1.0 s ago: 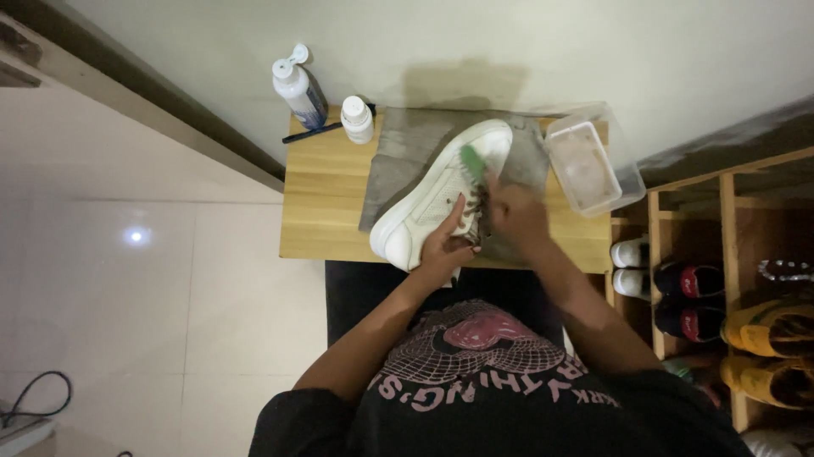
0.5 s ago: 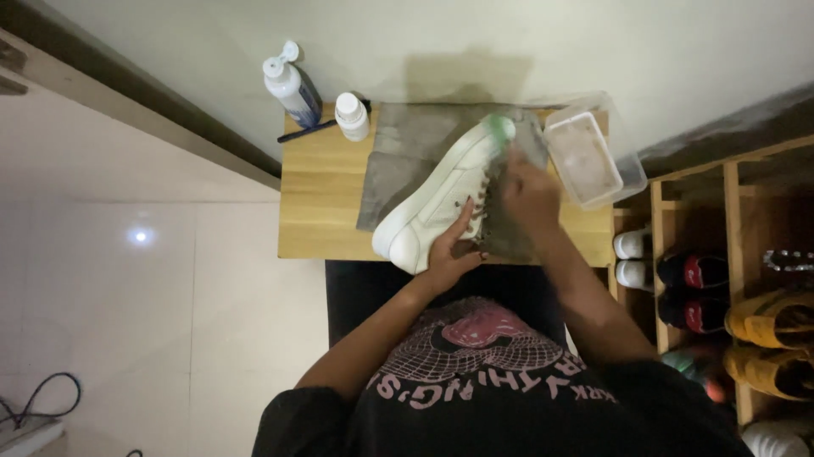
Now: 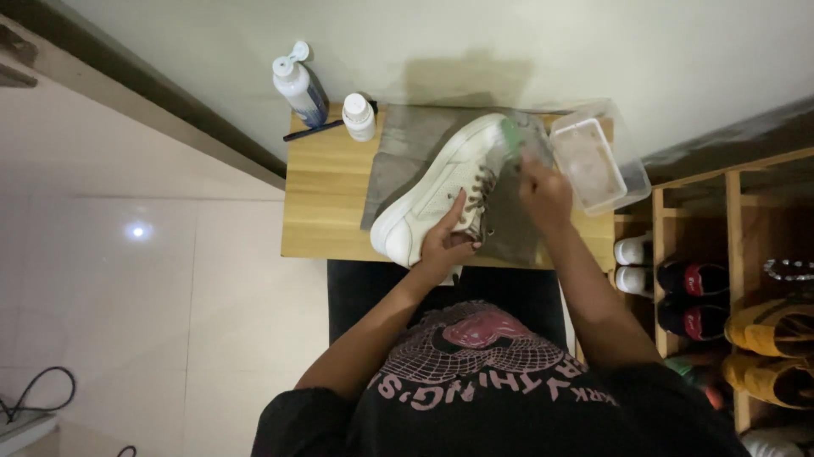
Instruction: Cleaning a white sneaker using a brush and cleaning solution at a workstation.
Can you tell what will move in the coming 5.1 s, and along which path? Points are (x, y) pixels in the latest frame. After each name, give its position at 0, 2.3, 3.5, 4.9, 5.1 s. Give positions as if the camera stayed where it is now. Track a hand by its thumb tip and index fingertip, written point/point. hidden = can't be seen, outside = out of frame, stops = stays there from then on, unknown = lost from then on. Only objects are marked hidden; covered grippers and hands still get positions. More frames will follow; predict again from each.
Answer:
white sneaker: (440, 189) (443, 191) (448, 191) (462, 184) (460, 190)
green scrub brush: (514, 138) hidden (507, 148) (477, 169) (483, 173)
left hand: (479, 242)/(460, 193) (481, 236)/(459, 189) (481, 245)/(462, 197) (427, 227)/(409, 184) (437, 222)/(405, 185)
right hand: (519, 176)/(516, 173) (737, 153)/(745, 144) (512, 179)/(515, 171) (490, 193)/(498, 192) (497, 199)/(498, 184)

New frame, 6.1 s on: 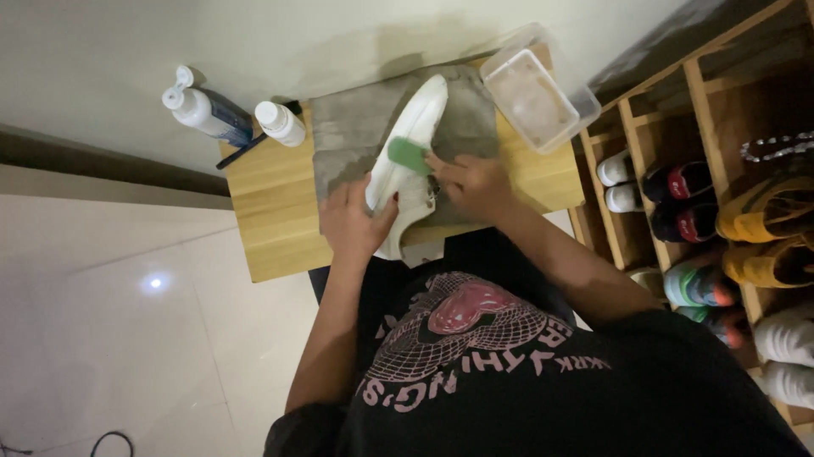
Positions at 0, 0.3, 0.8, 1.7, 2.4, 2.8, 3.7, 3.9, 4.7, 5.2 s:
green scrub brush: (410, 156) (410, 161) (436, 111) (409, 131) (423, 134) (439, 129) (417, 116) (445, 103) (427, 134) (425, 120)
right hand: (439, 165)/(446, 175) (438, 165)/(449, 176) (450, 143)/(460, 155) (436, 140)/(453, 160) (455, 147)/(458, 156) (460, 151)/(466, 166) (439, 146)/(443, 147) (462, 132)/(465, 141) (461, 147)/(465, 154) (448, 150)/(445, 146)

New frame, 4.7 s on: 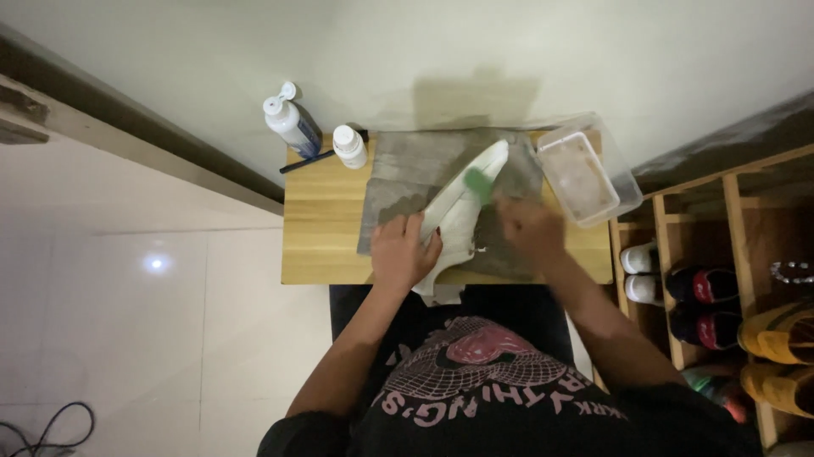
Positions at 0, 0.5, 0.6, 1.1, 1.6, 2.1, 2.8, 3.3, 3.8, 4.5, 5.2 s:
green scrub brush: (480, 185) (482, 173) (479, 185) (487, 172) (510, 155) (484, 177) (510, 158) (491, 183) (471, 178) (505, 179) (482, 201)
right hand: (508, 204)/(510, 211) (497, 204)/(494, 200) (506, 200)/(510, 211) (508, 205)/(501, 202) (518, 192)/(515, 178) (519, 206)/(505, 191) (522, 199)/(509, 179) (522, 210)/(516, 214) (500, 198)/(500, 211) (514, 208)/(513, 215) (510, 216)/(504, 214)

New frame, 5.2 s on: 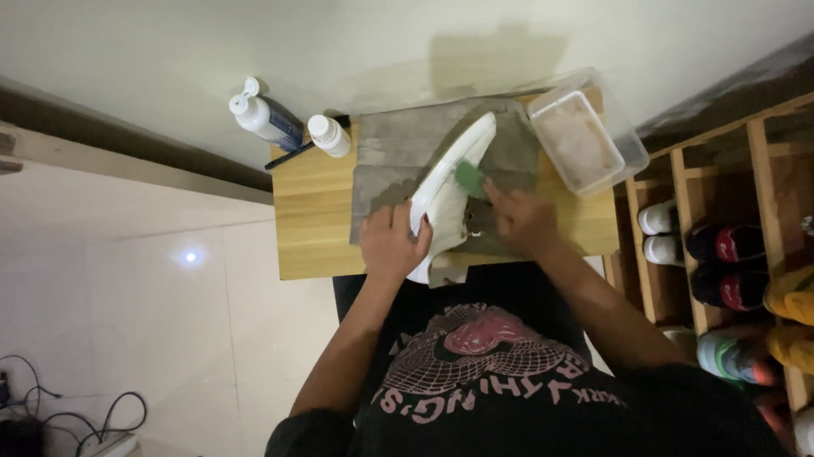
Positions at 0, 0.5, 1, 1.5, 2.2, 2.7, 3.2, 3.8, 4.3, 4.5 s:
green scrub brush: (471, 180) (472, 170) (485, 150) (496, 130) (468, 155) (491, 134) (464, 177) (475, 174) (473, 165) (488, 154)
right hand: (501, 194)/(496, 192) (502, 193)/(488, 175) (497, 179)/(497, 187) (506, 168)/(502, 161) (494, 187)/(486, 176) (504, 170)/(504, 176) (495, 195)/(501, 207) (501, 186)/(502, 174) (489, 190)/(490, 176) (504, 174)/(509, 164)

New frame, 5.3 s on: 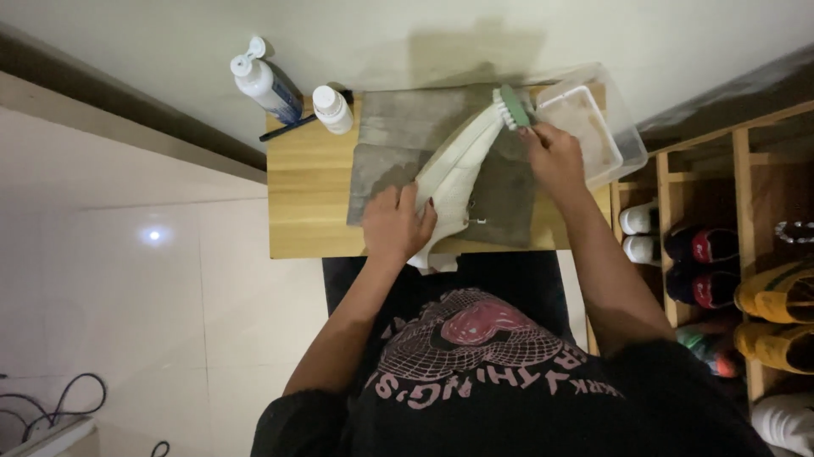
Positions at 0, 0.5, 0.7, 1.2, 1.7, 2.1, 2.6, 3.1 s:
green scrub brush: (514, 110) (515, 111) (508, 110) (500, 111) (505, 112) (509, 106) (513, 113) (475, 131)
right hand: (520, 141)/(519, 149) (516, 132)/(516, 142) (517, 131)/(507, 143) (513, 130)/(504, 147) (517, 130)/(505, 142) (517, 121)/(506, 130) (523, 134)/(512, 148) (492, 151)/(503, 160)

